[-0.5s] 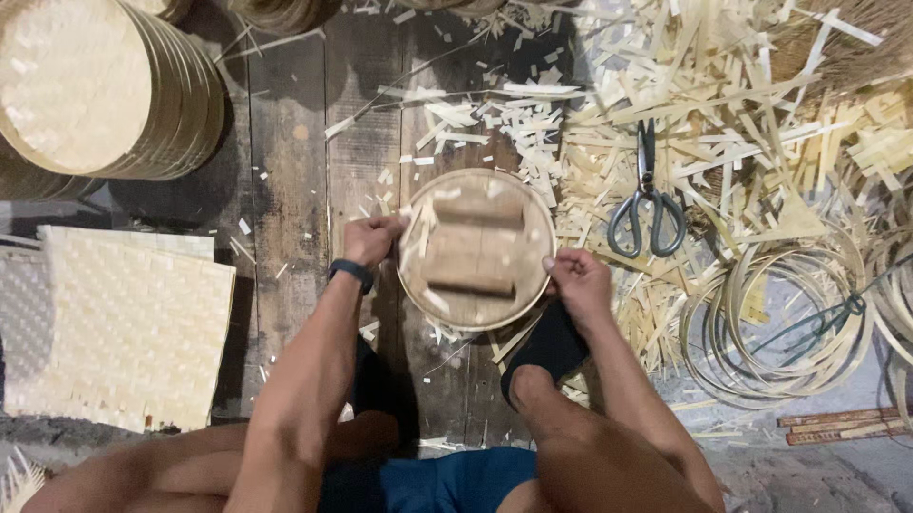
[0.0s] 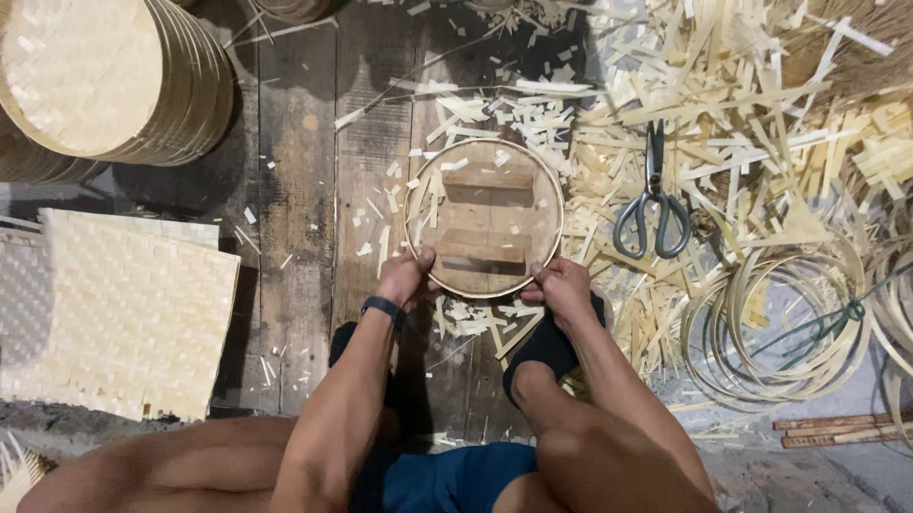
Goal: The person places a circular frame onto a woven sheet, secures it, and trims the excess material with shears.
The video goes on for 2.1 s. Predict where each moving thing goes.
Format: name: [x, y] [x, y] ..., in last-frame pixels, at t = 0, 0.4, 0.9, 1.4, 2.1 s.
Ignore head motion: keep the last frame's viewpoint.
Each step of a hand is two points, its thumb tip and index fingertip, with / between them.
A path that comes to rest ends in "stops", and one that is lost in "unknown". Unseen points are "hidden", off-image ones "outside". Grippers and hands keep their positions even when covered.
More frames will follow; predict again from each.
round woven bamboo tray: [484, 218] [482, 212] [480, 184] [420, 179] [476, 183]
round wooden mold with two handles: [485, 218] [484, 212] [495, 217] [545, 246] [530, 267]
left hand: [432, 251]/[437, 253] [443, 264]/[446, 264] [464, 216]/[457, 179] [350, 160]/[363, 168] [390, 221]/[398, 224]
right hand: [535, 263]/[533, 270] [529, 257]/[534, 259] [480, 229]/[480, 219] [576, 278]/[560, 236] [553, 257]/[534, 251]

